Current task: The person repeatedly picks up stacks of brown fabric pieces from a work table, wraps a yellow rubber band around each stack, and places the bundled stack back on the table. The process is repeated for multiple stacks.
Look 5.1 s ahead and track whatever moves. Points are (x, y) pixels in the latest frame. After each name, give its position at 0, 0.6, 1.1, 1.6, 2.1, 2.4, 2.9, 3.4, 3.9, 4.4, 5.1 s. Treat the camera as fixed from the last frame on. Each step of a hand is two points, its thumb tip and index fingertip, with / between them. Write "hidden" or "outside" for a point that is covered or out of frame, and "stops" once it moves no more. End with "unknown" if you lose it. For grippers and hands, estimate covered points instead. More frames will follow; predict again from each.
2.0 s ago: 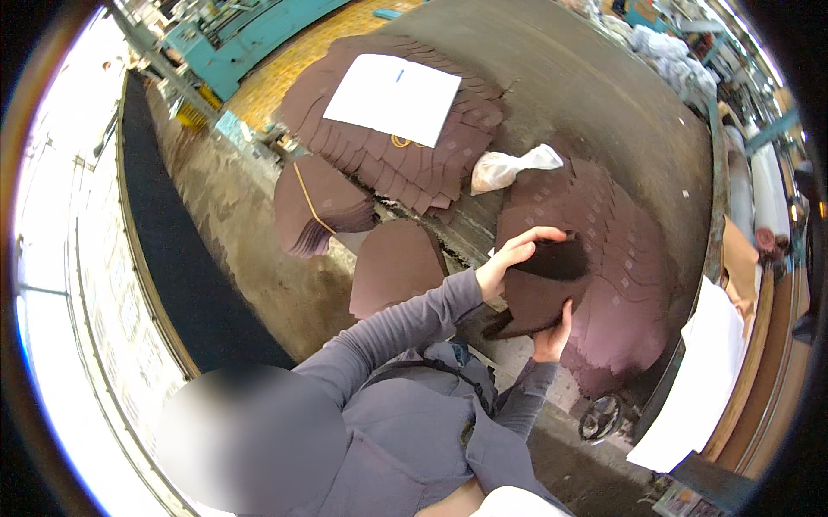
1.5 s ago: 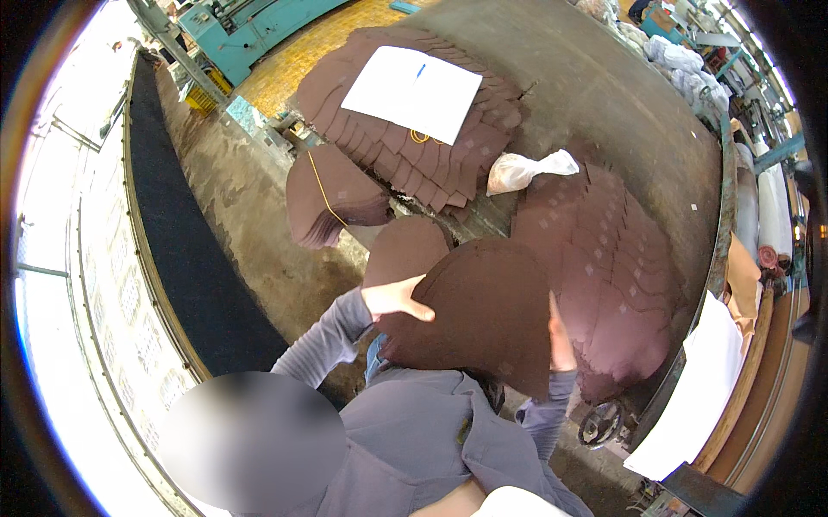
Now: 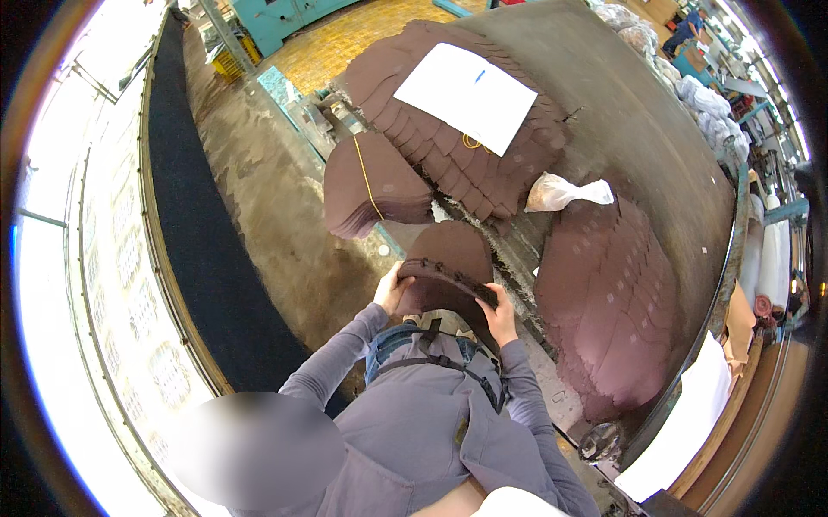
thick stack of brown fabric pieces: (444, 290) (447, 271) (456, 269) stops
white plastic bag: (561, 193) (561, 193) (561, 193) (561, 193) (552, 197) (556, 223) (539, 249) (534, 246) (557, 216) (569, 228) (569, 228)
bunch of yellow rubber bands: hidden hidden hidden hidden hidden hidden hidden hidden hidden (600, 169) (487, 134)
left hand: (413, 280)/(409, 264) (409, 277)/(392, 263) (452, 261)/(431, 229) (469, 267)/(468, 240) (461, 274)/(460, 247) (464, 268)/(462, 243) (529, 284)/(524, 278) (534, 292)/(527, 289) (471, 260)/(474, 255) (463, 270)/(466, 248) (468, 273)/(469, 251)
right hand: (479, 299)/(487, 283) (480, 290)/(504, 272) (524, 267)/(530, 256) (613, 194)/(614, 186) (584, 210)/(586, 207) (560, 258)/(561, 252) (533, 305)/(531, 300) (520, 229)/(521, 230) (577, 201)/(577, 207) (609, 167)/(606, 161) (494, 122)/(496, 119)

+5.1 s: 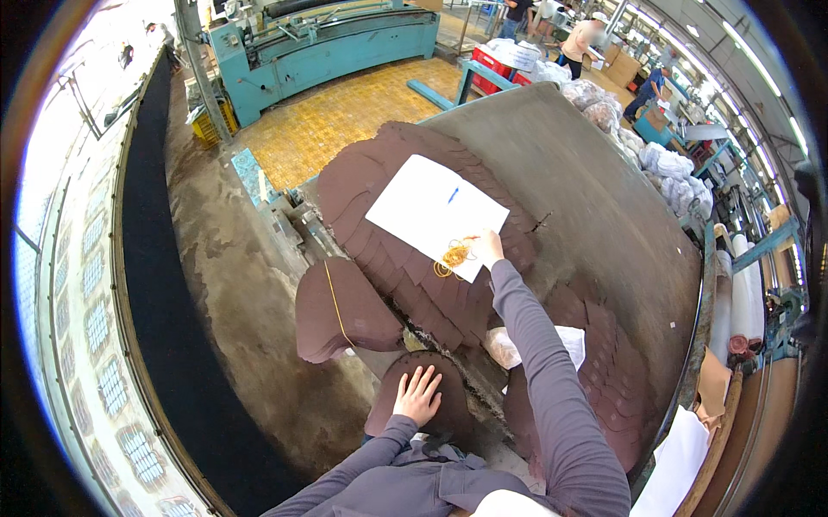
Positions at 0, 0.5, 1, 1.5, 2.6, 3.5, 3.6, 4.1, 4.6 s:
thick stack of brown fabric pieces: (422, 396) (422, 396) (422, 396) (422, 396) (422, 396) (420, 409) (424, 415) (449, 419) (444, 418)
yellow rubber band: hidden (448, 355) (475, 420) (425, 438) (425, 381) (412, 367) (411, 368) (424, 391) (416, 416)
left hand: (439, 396)/(439, 375) (440, 389)/(436, 367) (471, 427)/(466, 426) (396, 415)/(399, 405) (409, 330)/(402, 328) (421, 340)/(419, 352) (426, 350)/(427, 355) (436, 380)/(439, 378) (430, 381)/(443, 367)
right hand: (464, 241)/(466, 237) (452, 352)/(448, 353) (490, 426)/(487, 425) (504, 463)/(482, 452) (470, 436)/(464, 428) (457, 412)/(432, 416) (450, 402)/(429, 405) (442, 370)/(433, 377) (454, 372)/(442, 376)

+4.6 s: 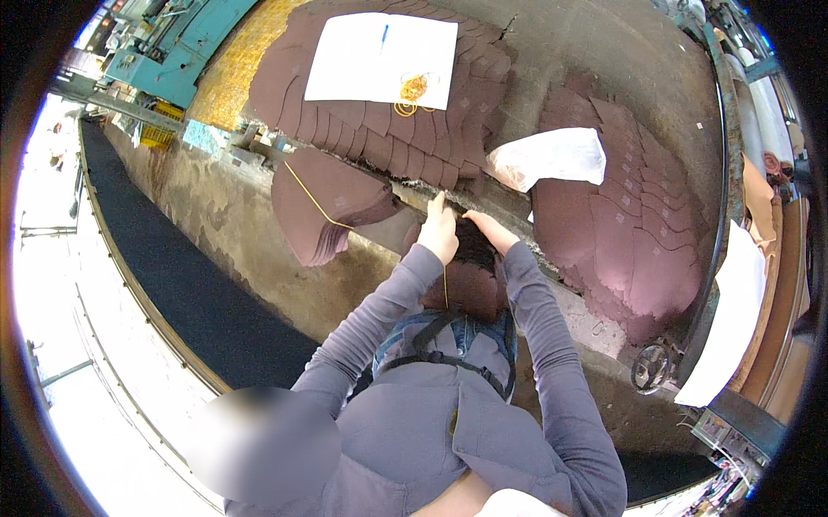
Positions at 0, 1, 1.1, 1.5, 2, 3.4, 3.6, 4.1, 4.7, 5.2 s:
thick stack of brown fabric pieces: (463, 271) (459, 270) (459, 274) (452, 263) (443, 267) (453, 260) (446, 259) (363, 222) (315, 181) (303, 193)
yellow rubber band: (445, 278) (459, 254) (461, 257) (458, 252) (458, 252) (467, 244) (464, 242) (386, 198) (300, 180) (292, 195)
left hand: (443, 233)/(452, 213) (469, 225)/(471, 220) (475, 254)/(470, 239) (428, 203)/(425, 188) (440, 210)/(434, 205) (407, 229)/(424, 234) (406, 232)/(429, 241) (307, 220)/(336, 214) (272, 216)/(290, 209) (335, 176)/(327, 165)
right hand: (468, 215)/(459, 223) (480, 213)/(470, 218) (478, 214)/(469, 220) (477, 218)/(469, 220) (475, 218)/(469, 219) (510, 231)/(482, 237) (510, 232)/(479, 239) (432, 138)/(417, 157) (336, 162)/(357, 140) (567, 308)/(566, 302)

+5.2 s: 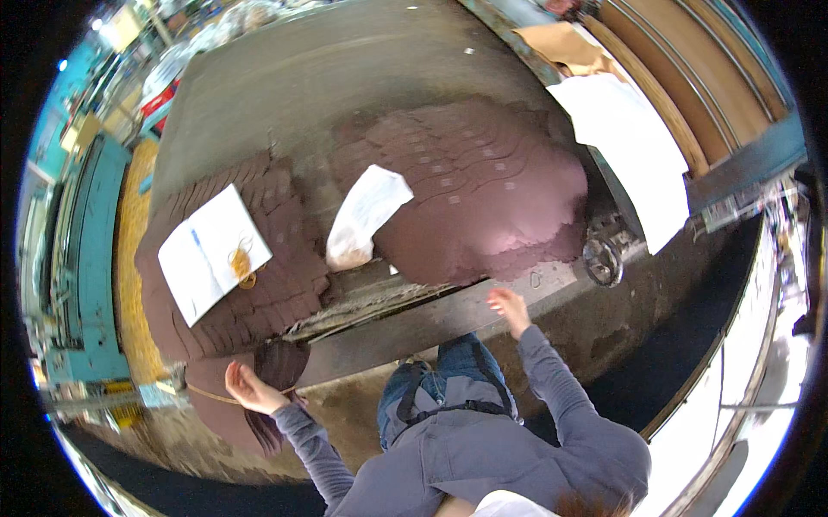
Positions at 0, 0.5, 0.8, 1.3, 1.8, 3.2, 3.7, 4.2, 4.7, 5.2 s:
thin stack of brown fabric pieces: (498, 194) (498, 194) (475, 187) (495, 176) (494, 192) (358, 395) (357, 348) (385, 346) (355, 358) (351, 349)
left hand: (241, 366)/(232, 363) (446, 140)/(447, 133) (455, 121)/(436, 115) (497, 131)/(470, 108) (519, 194)/(504, 175) (332, 471)/(303, 455) (333, 388)/(318, 375) (368, 354)/(349, 340) (354, 380)/(337, 378) (350, 374)/(325, 376)
right hand: (492, 295)/(489, 290) (547, 202)/(565, 205) (539, 228)/(552, 228) (534, 223)/(536, 224) (554, 205)/(533, 193) (426, 291)/(395, 275) (400, 330)/(400, 317) (414, 336)/(412, 320) (391, 347)/(384, 325) (399, 333)/(390, 320)

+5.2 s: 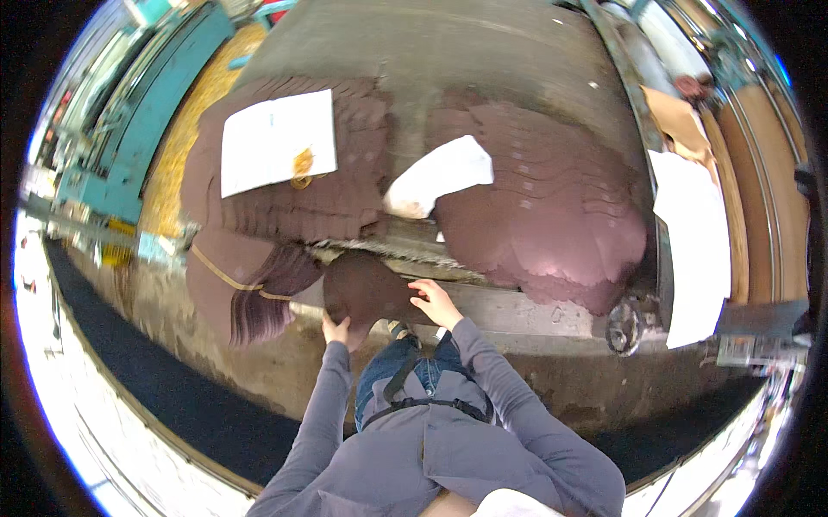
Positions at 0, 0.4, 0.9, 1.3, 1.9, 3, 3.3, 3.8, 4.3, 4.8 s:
thin stack of brown fabric pieces: (517, 200) (517, 200) (506, 207) (509, 202) (527, 263) (483, 246) (477, 257) (443, 296) (418, 315) (367, 289)
left hand: (350, 315)/(326, 305) (377, 256)/(370, 243) (522, 133)/(516, 125) (539, 125)/(518, 121) (550, 276)/(564, 260) (490, 299)/(468, 262) (463, 302)/(461, 276) (431, 331)/(425, 268) (399, 352)/(376, 325) (383, 332)/(340, 301)
right hand: (418, 299)/(416, 284) (556, 285)/(559, 283) (548, 293)/(544, 295) (542, 296)/(542, 296) (540, 291)/(535, 285) (547, 212)/(507, 196) (522, 253)/(480, 230) (485, 283)/(473, 247) (456, 303)/(452, 284) (412, 314)/(394, 267)

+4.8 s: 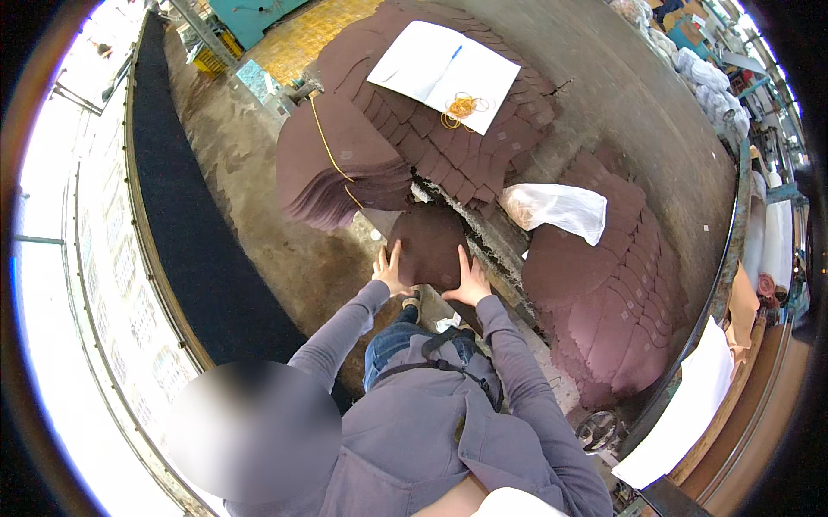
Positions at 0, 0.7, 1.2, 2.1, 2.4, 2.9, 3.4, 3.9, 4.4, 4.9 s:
thin stack of brown fabric pieces: (428, 246) (424, 244) (435, 251) (415, 227) (415, 227) (415, 227) (415, 227) (415, 227) hidden hidden
thin stack of brown fabric pieces: (569, 256) (569, 256) (569, 256) (569, 256) (576, 237) (564, 255) (627, 268) (478, 269) (431, 248) (444, 262)
left hand: (412, 290)/(396, 238) (415, 236)/(393, 210) (418, 212)/(411, 197) (609, 183)/(606, 170) (613, 188)/(603, 172) (576, 279)/(582, 254) (600, 293)/(594, 217) (406, 249)/(421, 243) (383, 276)/(373, 258) (460, 228)/(459, 214)
right hand: (450, 294)/(466, 245) (440, 288)/(445, 244) (489, 282)/(503, 266) (570, 303)/(573, 300) (561, 297)/(570, 299) (552, 290)/(573, 289) (645, 338)/(642, 295) (505, 298)/(510, 272) (466, 264)/(478, 241) (594, 357)/(598, 356)

